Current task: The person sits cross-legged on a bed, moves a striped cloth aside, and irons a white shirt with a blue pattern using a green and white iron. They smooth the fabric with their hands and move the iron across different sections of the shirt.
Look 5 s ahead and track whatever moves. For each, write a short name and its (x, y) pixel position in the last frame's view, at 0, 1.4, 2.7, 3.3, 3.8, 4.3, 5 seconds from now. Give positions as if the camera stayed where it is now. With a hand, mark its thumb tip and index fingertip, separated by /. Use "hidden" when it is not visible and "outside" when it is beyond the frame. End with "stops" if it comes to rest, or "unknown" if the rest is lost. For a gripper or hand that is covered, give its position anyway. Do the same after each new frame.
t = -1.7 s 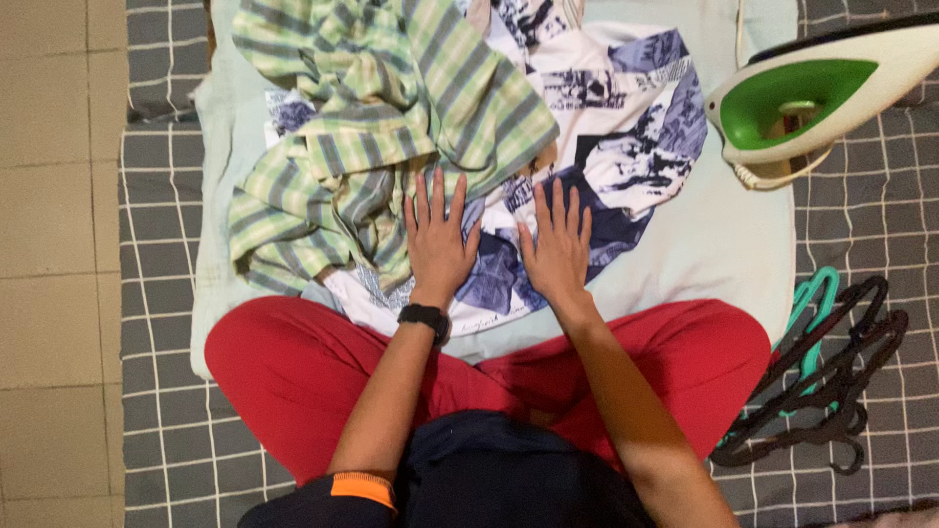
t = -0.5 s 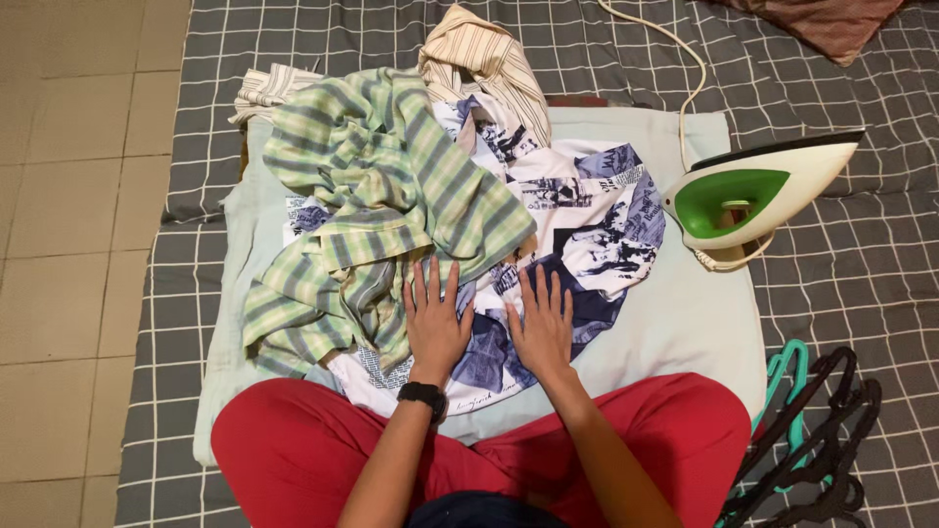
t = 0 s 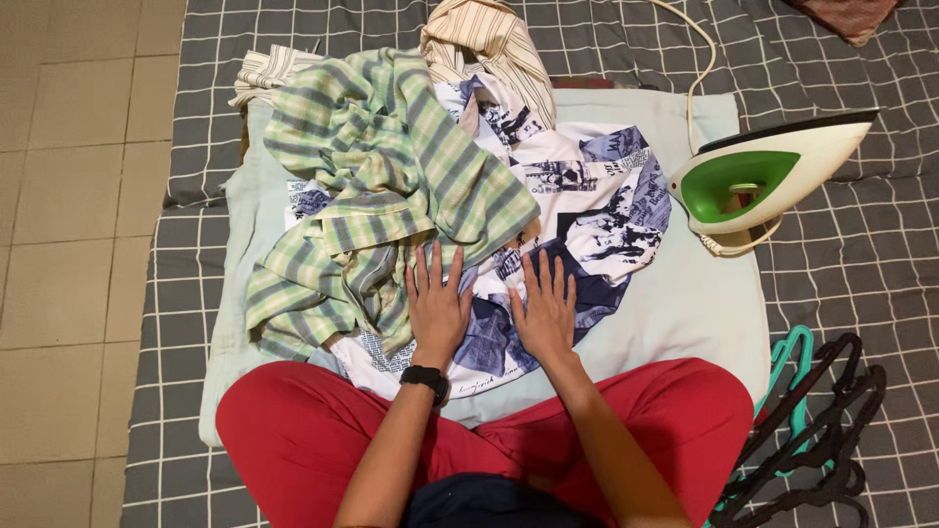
white shirt with blue pattern: (546, 235) (500, 252) (465, 274) stops
green plaid shirt: (374, 191) (353, 191) (408, 164) (457, 24) (456, 92) (502, 143) (727, 342)
cream pinstriped shirt: (481, 56) (481, 56) (457, 76) (387, 128) (481, 26) (505, 20) (608, 218)
left hand: (470, 284)/(459, 247) (389, 245)/(357, 203) (437, 172)/(469, 139) (497, 37)/(532, 15) (478, 201)/(493, 124) (416, 162)/(396, 154) (717, 378)/(728, 362)
right hand: (513, 290)/(528, 255) (496, 246)/(510, 246) (491, 196)/(476, 166) (543, 166)/(578, 106) (511, 144)/(572, 118) (594, 194)/(590, 184) (783, 396)/(804, 359)

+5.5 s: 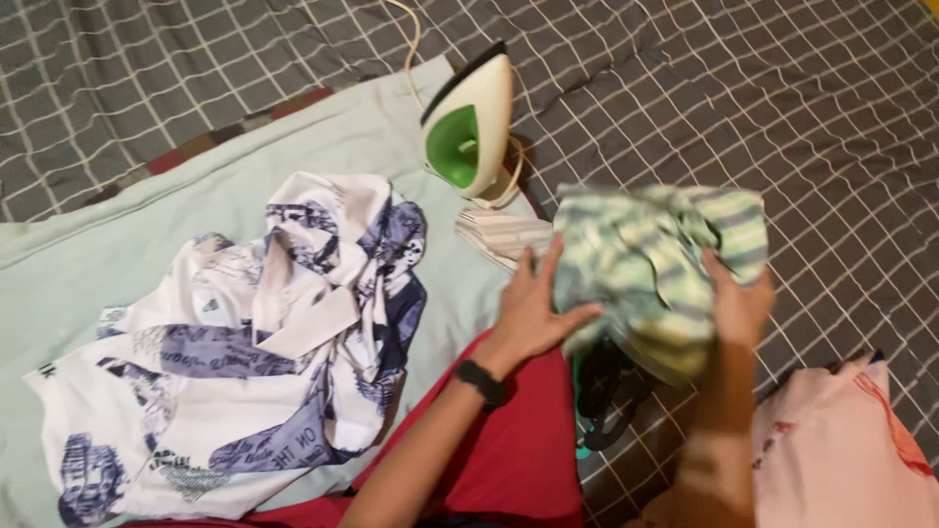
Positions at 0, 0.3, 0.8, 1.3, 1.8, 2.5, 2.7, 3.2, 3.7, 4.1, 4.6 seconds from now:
white shirt with blue pattern: (249, 352) (249, 352) (249, 352) (249, 352) (268, 354) (343, 318) (352, 324) (359, 319) (249, 423) (248, 413) (236, 419)
green plaid shirt: (660, 264) (605, 220) (618, 215) (614, 227) stops
cream pinstriped shirt: (506, 235) (673, 254) (697, 268) stops
black plastic hanger: (616, 393) (616, 393) (661, 350) (642, 275) (588, 349) stops
left hand: (593, 314)/(556, 241) (591, 291)/(594, 229) (600, 302)/(574, 224) (591, 317)/(577, 271) (330, 360)/(318, 341) (199, 404)/(186, 384) (237, 446)/(212, 413) (298, 376)/(289, 373) (313, 431)/(311, 396) (312, 425)/(312, 413) (312, 443)/(309, 438)
right hand: (703, 254)/(726, 243) (658, 273)/(660, 258) (677, 347)/(702, 336) (649, 292)/(654, 279) (446, 306)/(464, 267) (510, 224)/(533, 207) (494, 262)/(508, 233) (376, 386)/(379, 370) (320, 440)/(296, 427) (336, 424)/(316, 412) (359, 413)/(353, 404)

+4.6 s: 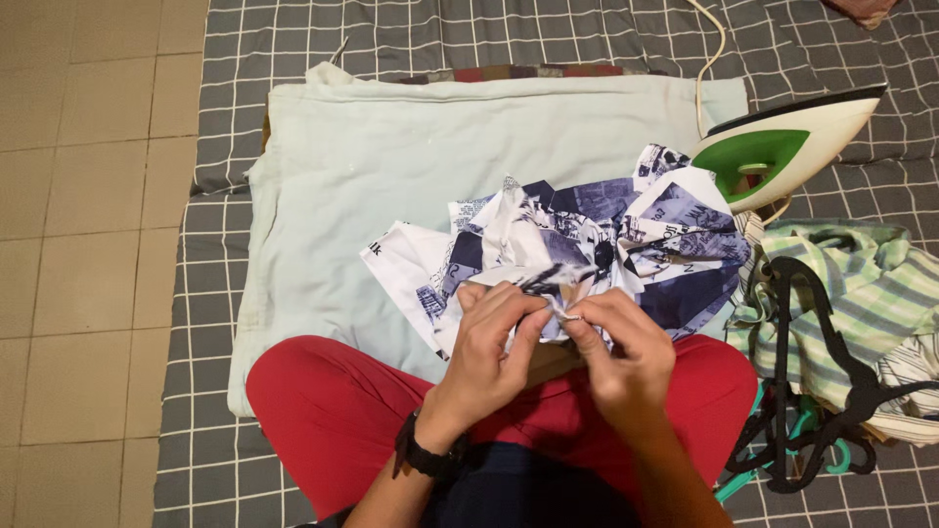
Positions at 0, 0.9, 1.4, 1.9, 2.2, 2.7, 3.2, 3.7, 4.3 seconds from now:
white shirt with blue pattern: (565, 252) (582, 255) (576, 261) (578, 255) (575, 254) (528, 248) (570, 265) (566, 267) (576, 265)
left hand: (544, 318)/(540, 314) (554, 325)/(554, 321) (552, 336)/(565, 321) (522, 333)/(524, 321) (536, 322)/(519, 321) (494, 310)/(490, 300) (530, 312)/(524, 301) (526, 328)/(537, 314) (544, 339)/(544, 322)
right hand: (569, 322)/(570, 312) (568, 308)/(576, 308) (561, 290)/(564, 291) (573, 288)/(578, 284) (540, 293)/(546, 278) (504, 319)/(504, 293) (552, 317)/(557, 310) (559, 319)/(564, 315) (560, 325)/(562, 322)

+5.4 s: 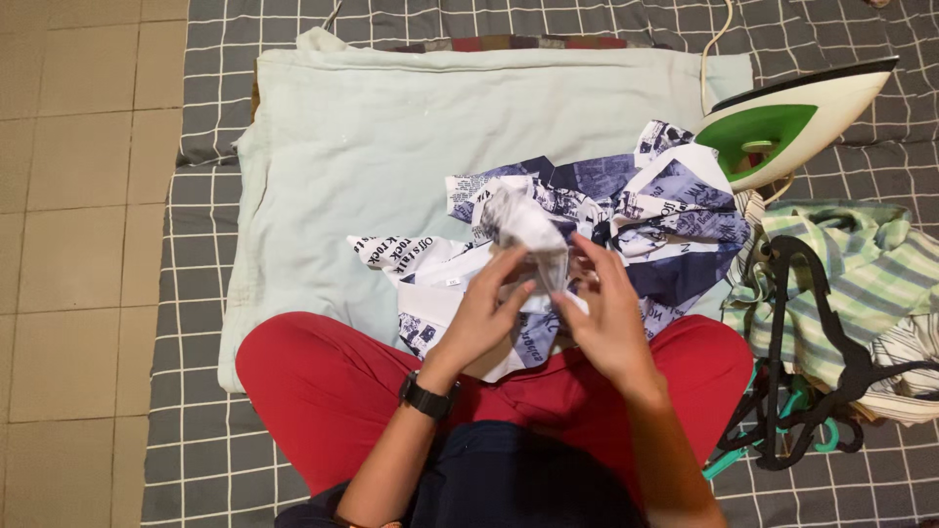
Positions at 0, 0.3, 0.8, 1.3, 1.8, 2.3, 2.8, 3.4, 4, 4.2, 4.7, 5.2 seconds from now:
white shirt with blue pattern: (565, 242) (568, 243) (555, 237) (551, 237) (551, 237) (549, 238) (548, 234) (548, 236) (548, 237) (546, 236) stops
left hand: (532, 286)/(528, 250) (543, 307)/(537, 281) (534, 277)/(555, 272) (541, 270)/(548, 276) (538, 271)/(546, 278) (537, 272)/(545, 265) (523, 258)/(531, 250) (514, 253)/(525, 249) (557, 313)/(546, 279) (561, 323)/(565, 295) (526, 266)/(538, 271) (533, 265)/(537, 272)
right hand: (557, 296)/(571, 253) (553, 295)/(554, 291) (550, 278)/(555, 265) (558, 265)/(570, 263) (550, 267)/(564, 269) (551, 264)/(564, 257) (552, 271)/(557, 257) (537, 280)/(544, 253) (538, 252)/(556, 265) (530, 254)/(534, 246) (544, 260)/(542, 259) (543, 258)/(544, 249)

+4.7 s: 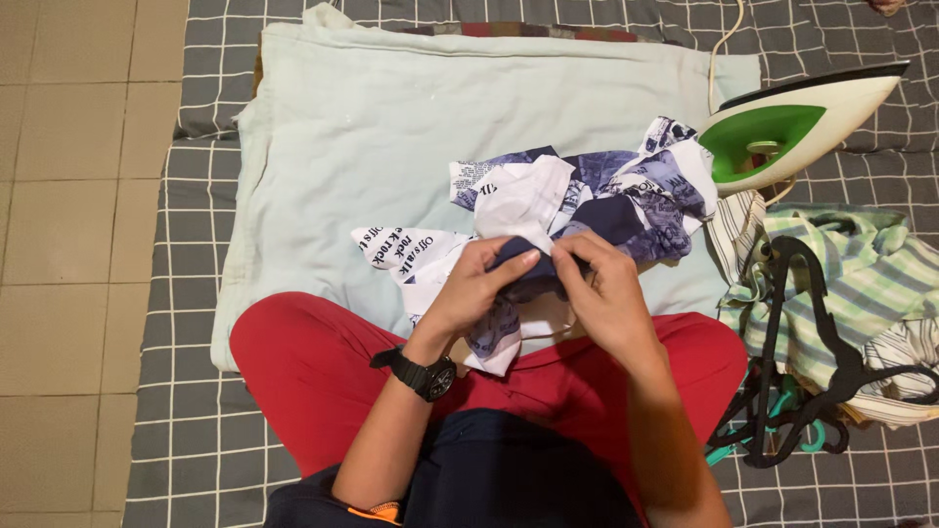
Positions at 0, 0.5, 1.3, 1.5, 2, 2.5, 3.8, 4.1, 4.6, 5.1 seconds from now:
white shirt with blue pattern: (550, 227) (549, 228) (548, 231) (547, 230) (545, 230) (543, 229) (535, 242) stops
left hand: (534, 259)/(545, 265) (541, 258)/(543, 265) (529, 237)/(533, 255) (530, 236)/(540, 248) (535, 239)/(546, 246) (539, 237)/(548, 236) (472, 224)/(464, 186) (562, 270)/(567, 258) (526, 227)/(544, 231) (538, 241)/(528, 236)
right hand: (553, 254)/(550, 253) (553, 252)/(554, 242) (552, 248)/(563, 239) (551, 249)/(561, 240) (549, 251)/(561, 246) (558, 234)/(561, 232) (591, 240)/(593, 217) (558, 234)/(564, 198) (558, 247)/(562, 214) (560, 245)/(566, 246)

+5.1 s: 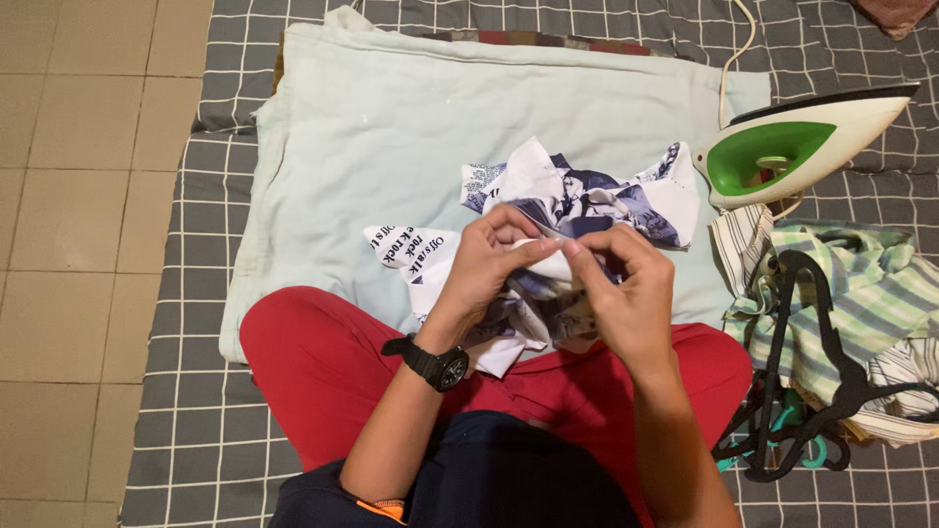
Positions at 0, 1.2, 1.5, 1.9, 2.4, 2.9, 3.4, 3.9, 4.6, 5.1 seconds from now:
left hand: (547, 243)/(536, 239) (552, 257)/(562, 268) (557, 270)/(567, 272) (566, 283)/(574, 292) (538, 256)/(546, 272) (568, 295)/(567, 268) (540, 237)/(530, 254) (548, 255)/(532, 225) (553, 245)/(551, 235) (556, 247)/(560, 250)
right hand: (569, 247)/(574, 249) (571, 256)/(569, 251) (574, 263)/(575, 255) (572, 264)/(570, 265) (589, 241)/(586, 239) (564, 244)/(558, 222) (552, 275)/(564, 251) (569, 258)/(573, 247) (574, 248)/(580, 240) (568, 252)/(573, 238)

